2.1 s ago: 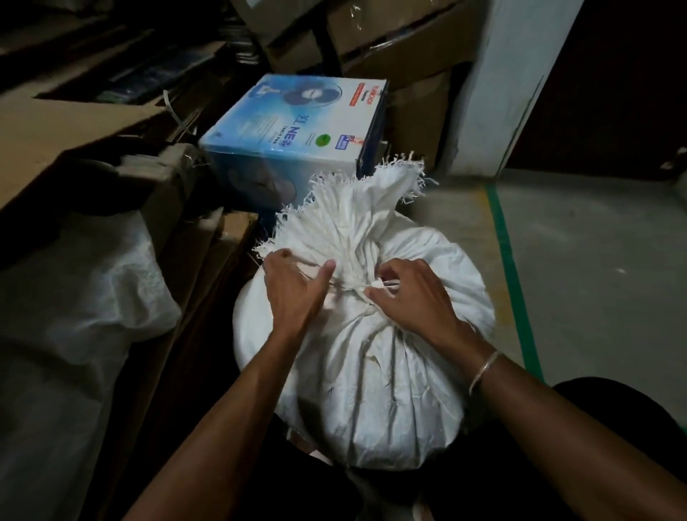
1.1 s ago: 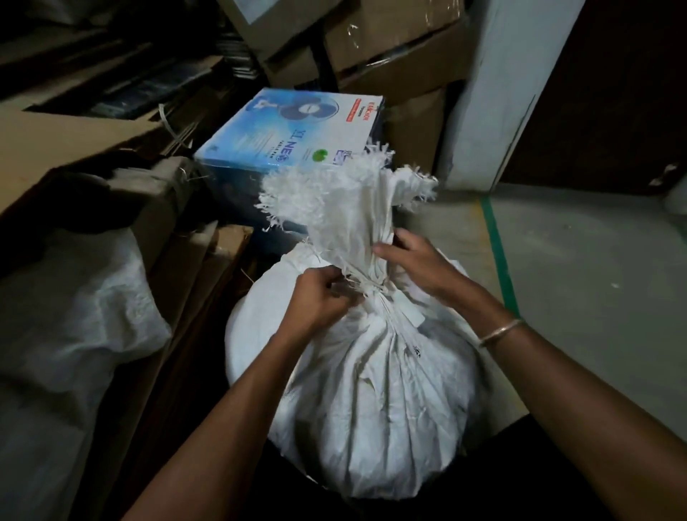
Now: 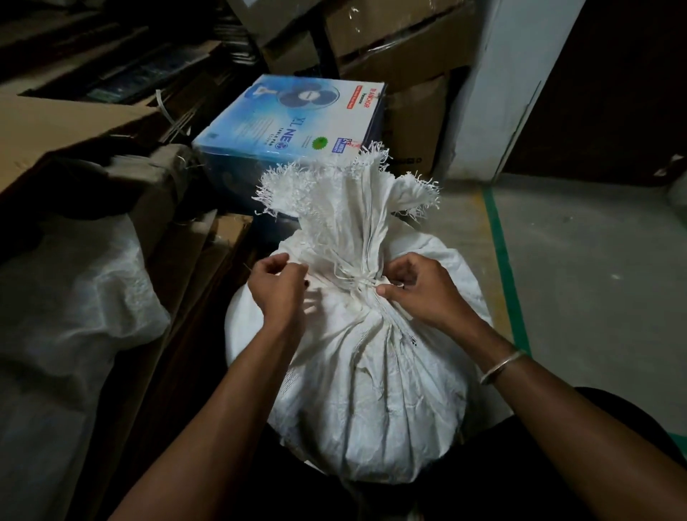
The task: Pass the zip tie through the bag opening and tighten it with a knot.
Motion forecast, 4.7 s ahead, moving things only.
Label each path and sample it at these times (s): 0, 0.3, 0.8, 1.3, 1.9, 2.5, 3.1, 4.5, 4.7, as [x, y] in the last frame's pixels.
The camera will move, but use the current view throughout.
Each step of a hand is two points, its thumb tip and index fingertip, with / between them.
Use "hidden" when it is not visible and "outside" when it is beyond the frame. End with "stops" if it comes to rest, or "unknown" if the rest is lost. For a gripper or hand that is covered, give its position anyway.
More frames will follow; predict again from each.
white zip tie with tag: [369, 284] [372, 282] [383, 285] [379, 290] [380, 290] [375, 295] [376, 288] [400, 281] [405, 276]
left hand: [302, 267]/[290, 259] [349, 267]/[348, 267] [349, 274]/[349, 262] [345, 285]/[349, 285] [343, 287]/[345, 284] [346, 283]/[345, 278] [354, 304]/[311, 263] [335, 293]/[327, 296] [330, 281]/[327, 283]
right hand: [377, 290]/[387, 275] [376, 290]/[385, 279] [398, 284]/[395, 271] [373, 295]/[382, 287] [379, 298]/[382, 280] [379, 298]/[387, 296] [381, 302]/[401, 271] [395, 293]/[406, 284] [397, 284]/[409, 279]

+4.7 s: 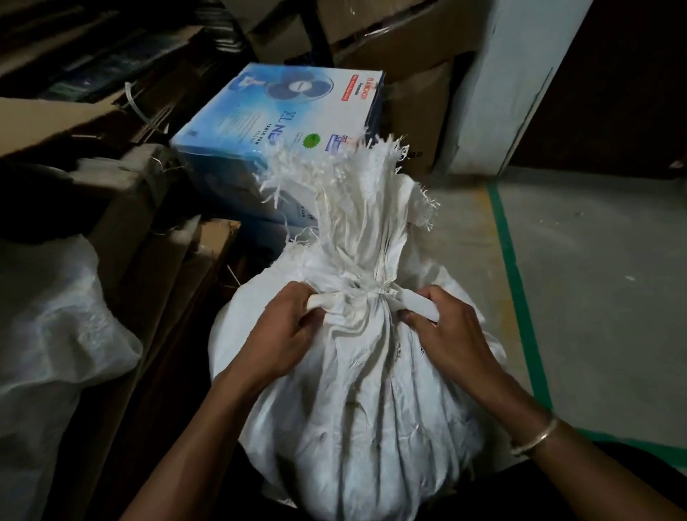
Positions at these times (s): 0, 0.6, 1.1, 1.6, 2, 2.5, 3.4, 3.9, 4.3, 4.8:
white woven sack: [356, 360] [378, 255] outside outside outside outside outside outside outside outside
white zip tie with tag: [408, 301] [436, 184] outside outside outside outside outside outside outside outside
left hand: [321, 309]/[319, 310] [291, 211]/[302, 197] outside outside outside outside outside outside outside outside
right hand: [399, 311]/[412, 305] [430, 210]/[440, 201] outside outside outside outside outside outside outside outside

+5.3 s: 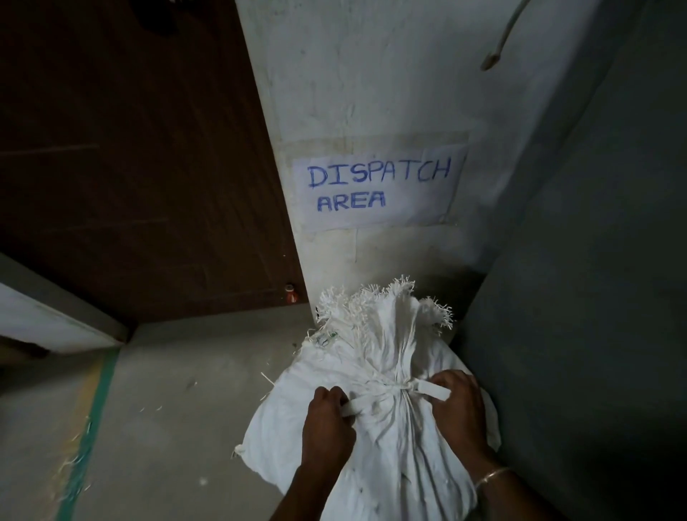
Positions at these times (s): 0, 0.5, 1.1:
white woven sack: [374, 421] [372, 433] [379, 470]
white zip tie with tag: [426, 388] [426, 394] [431, 410]
left hand: [347, 417]/[345, 410] [330, 436]/[335, 431] [334, 416]/[316, 407]
right hand: [427, 403]/[427, 389] [439, 416]/[441, 398] [468, 392]/[470, 373]

